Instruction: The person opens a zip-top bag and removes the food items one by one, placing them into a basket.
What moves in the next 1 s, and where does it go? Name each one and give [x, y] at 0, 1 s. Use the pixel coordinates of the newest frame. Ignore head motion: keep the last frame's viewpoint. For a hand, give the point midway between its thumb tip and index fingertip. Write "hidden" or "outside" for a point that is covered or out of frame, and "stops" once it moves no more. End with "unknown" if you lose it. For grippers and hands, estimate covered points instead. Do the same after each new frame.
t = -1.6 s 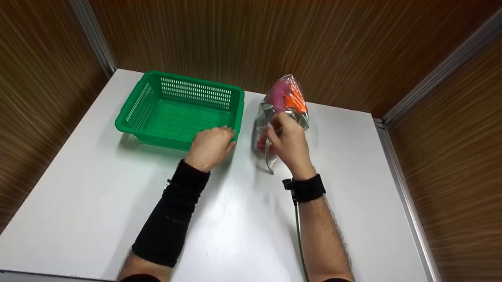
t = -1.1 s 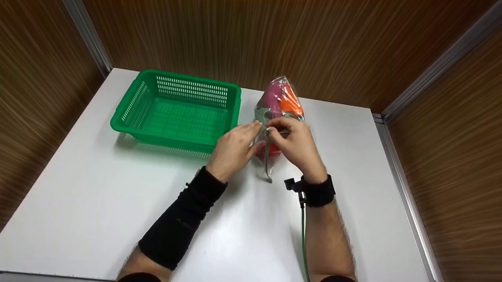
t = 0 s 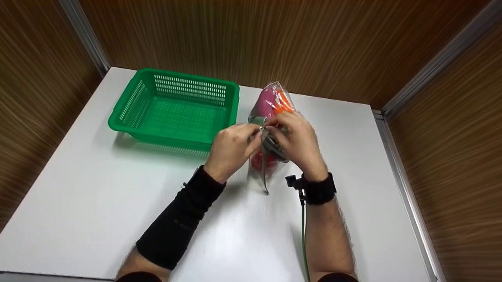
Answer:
clear zip-top bag: [271, 135] [293, 130]
red bell pepper: [263, 161] [270, 128]
purple sweet potato: [267, 103] [312, 124]
left hand: [265, 130] [248, 136]
right hand: [271, 125] [345, 102]

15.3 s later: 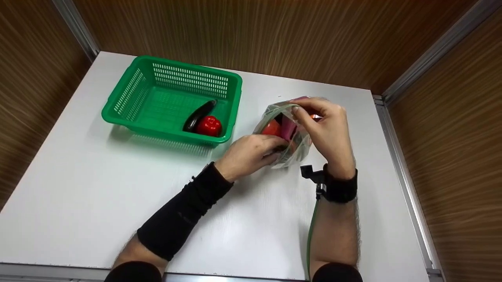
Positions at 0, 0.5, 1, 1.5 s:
orange carrot with green top: hidden [285, 143] [275, 137] [258, 124]
left hand: [288, 149] [282, 141] [272, 128] [251, 114]

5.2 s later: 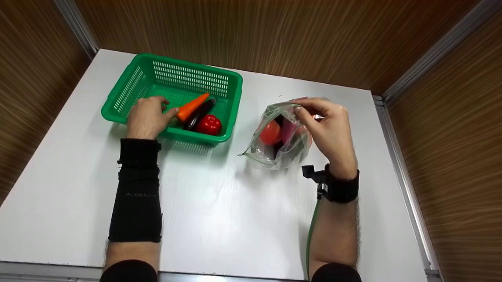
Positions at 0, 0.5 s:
left hand: [179, 105] [203, 90]

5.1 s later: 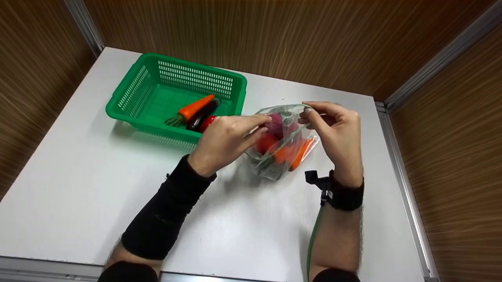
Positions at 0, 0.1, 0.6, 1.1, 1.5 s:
purple sweet potato: [275, 126] [275, 126] [271, 128] [267, 126] [264, 124]
left hand: [273, 125] [271, 124] [265, 121] [252, 115] [247, 114]

